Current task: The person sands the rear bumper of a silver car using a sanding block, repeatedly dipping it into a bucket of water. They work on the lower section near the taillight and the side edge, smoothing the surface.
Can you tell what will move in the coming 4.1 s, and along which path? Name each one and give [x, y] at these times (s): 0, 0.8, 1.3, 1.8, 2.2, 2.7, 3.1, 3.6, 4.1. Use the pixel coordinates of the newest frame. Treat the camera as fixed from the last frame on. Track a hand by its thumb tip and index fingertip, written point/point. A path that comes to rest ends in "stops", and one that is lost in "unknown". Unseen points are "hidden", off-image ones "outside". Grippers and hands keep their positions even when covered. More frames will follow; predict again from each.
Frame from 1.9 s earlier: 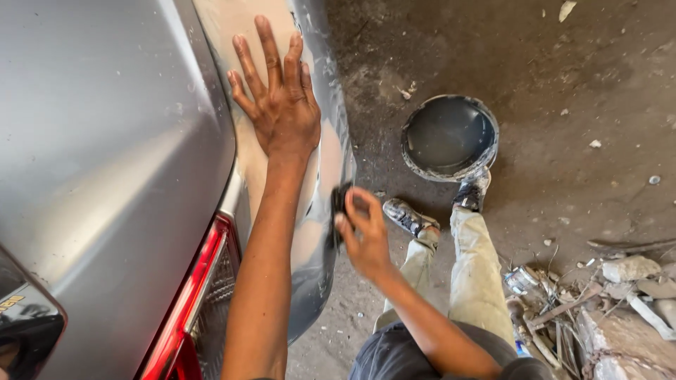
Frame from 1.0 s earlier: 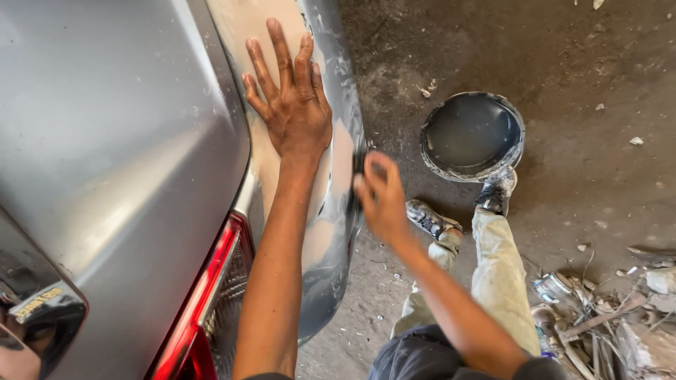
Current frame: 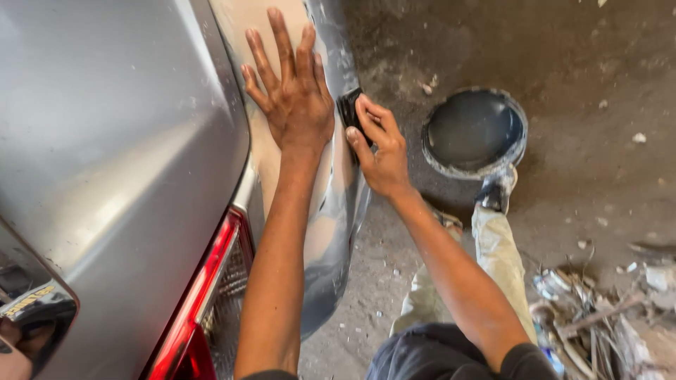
black sanding block: [353, 112] [357, 203] [465, 197] [479, 217] [485, 234] [481, 240] [477, 245] [480, 239] [481, 237]
left hand: [316, 66]/[313, 31] [317, 66]/[310, 34] [363, 155]/[360, 105] [369, 244]/[363, 206] [369, 139]/[360, 94] [364, 233]/[359, 190] [371, 169]/[364, 125] [365, 210]/[359, 166] [365, 198]/[359, 151]
right hand: [352, 146]/[358, 118] [354, 206]/[359, 181] [467, 190]/[464, 172] [483, 210]/[477, 196] [487, 227]/[480, 216] [483, 233]/[477, 221] [477, 239]/[472, 229] [480, 233]/[475, 224] [481, 230]/[476, 222]

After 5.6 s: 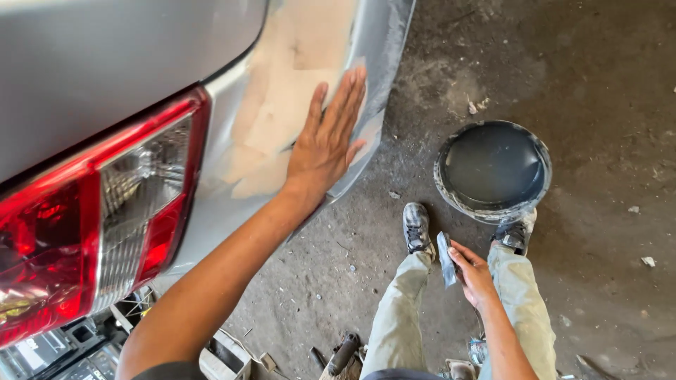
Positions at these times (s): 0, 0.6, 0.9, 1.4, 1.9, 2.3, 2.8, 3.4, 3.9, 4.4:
black sanding block: [447, 259] [440, 253] [436, 252] [434, 253] [461, 210] [492, 180] [528, 199] [455, 244] [421, 251] [411, 262]
left hand: [365, 137]/[363, 78] [302, 232]/[293, 192] [282, 251]/[270, 217] [349, 176]/[347, 129] [463, 197]/[457, 193] [474, 172]/[463, 170] [431, 205]/[434, 207] [285, 238]/[262, 197] [309, 227]/[284, 182] [296, 245]/[273, 205]
right hand: [452, 252]/[449, 244] [449, 247]/[442, 238] [445, 245]/[438, 237] [442, 247]/[436, 238] [449, 219]/[463, 200] [486, 183]/[498, 163] [526, 195]/[533, 189] [452, 239]/[456, 227] [415, 250]/[422, 241] [404, 252]/[411, 243]

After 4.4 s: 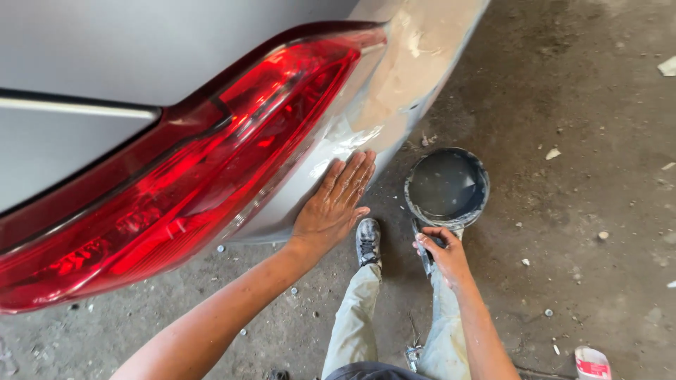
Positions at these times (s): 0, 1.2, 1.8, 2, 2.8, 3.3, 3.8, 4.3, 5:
black sanding block: [426, 247] [399, 255] [418, 256] [442, 238] [335, 180] [389, 142] [353, 169] [388, 148] [362, 172]
left hand: [369, 213]/[373, 162] [341, 226]/[345, 186] [402, 160]/[424, 112] [394, 172]/[415, 122] [295, 240]/[310, 211] [297, 245]/[316, 221] [297, 245]/[313, 220] [308, 245]/[306, 218] [309, 244]/[307, 218]
right hand: [421, 237]/[423, 231] [396, 247]/[398, 239] [422, 241]/[419, 234] [442, 228]/[439, 222] [341, 178]/[364, 159] [370, 153]/[394, 134] [351, 176]/[376, 153] [363, 158]/[389, 136] [350, 185]/[374, 166]

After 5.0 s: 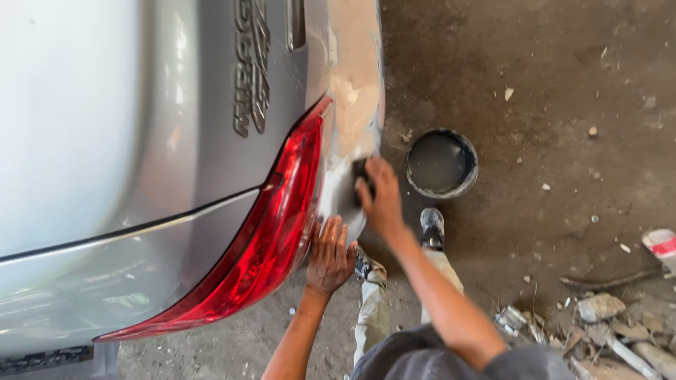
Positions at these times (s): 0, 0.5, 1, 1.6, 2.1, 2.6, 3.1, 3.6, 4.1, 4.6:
black sanding block: [362, 177] [377, 160] [371, 178] [382, 138] [451, 171] [375, 127] [363, 181] [369, 148] [375, 122] [350, 180]
left hand: [354, 239]/[343, 223] [352, 236]/[347, 223] [350, 235]/[344, 223] [354, 228]/[349, 207] [388, 167]/[377, 134] [364, 216]/[352, 185] [345, 223]/[342, 196] [346, 224]/[343, 197] [347, 224]/[345, 197] [364, 232]/[352, 206]
right hand: [360, 189]/[368, 169] [372, 167]/[381, 148] [366, 186]/[374, 167] [376, 144]/[385, 127] [451, 169]/[454, 157] [370, 142]/[381, 121] [359, 191]/[369, 170] [367, 153]/[374, 137] [367, 140]/[375, 123] [352, 186]/[357, 166]

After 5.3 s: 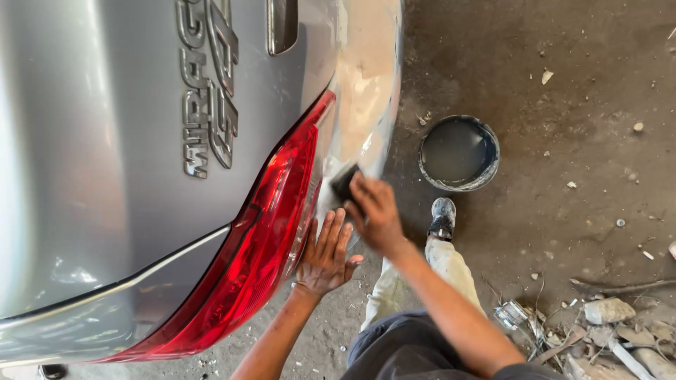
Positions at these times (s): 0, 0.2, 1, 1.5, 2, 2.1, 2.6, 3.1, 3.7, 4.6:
black sanding block: [346, 185] [373, 153] [357, 189] [389, 138] [369, 195] [383, 155] [372, 173] [356, 175] [347, 197] [386, 146]
left hand: [361, 258]/[348, 227] [361, 257]/[347, 225] [358, 255]/[347, 227] [358, 247]/[347, 222] [354, 239]/[347, 222] [354, 240]/[348, 222] [348, 237]/[348, 221] [363, 252]/[349, 224] [364, 258]/[347, 225] [369, 259]/[350, 226]
right hand: [354, 199]/[359, 178] [361, 173]/[373, 151] [356, 196]/[368, 178] [378, 156]/[388, 140] [366, 194]/[377, 176] [376, 159]/[386, 144] [367, 179]/[376, 162] [353, 191]/[358, 169] [353, 203]/[358, 180] [382, 146]/[391, 134]

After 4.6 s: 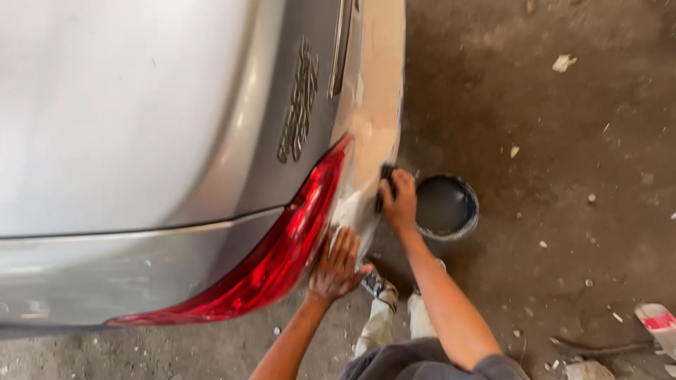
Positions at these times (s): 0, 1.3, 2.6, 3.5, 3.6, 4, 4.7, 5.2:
black sanding block: [387, 184] [375, 197] [463, 234] [482, 232] [485, 232] [483, 231] [458, 224] hidden
left hand: [369, 275]/[354, 245] [367, 266]/[354, 237] [384, 220]/[374, 189] [377, 244]/[371, 217] [381, 229]/[375, 202] [387, 205]/[383, 177] [411, 159]/[408, 141] [437, 223]/[439, 231]
right hand: [384, 183]/[391, 174] [371, 202]/[381, 186] [466, 234]/[467, 224] [486, 231]/[485, 221] [488, 230]/[487, 220] [486, 229]/[487, 219] [460, 221]/[458, 218] [448, 212]/[453, 205]

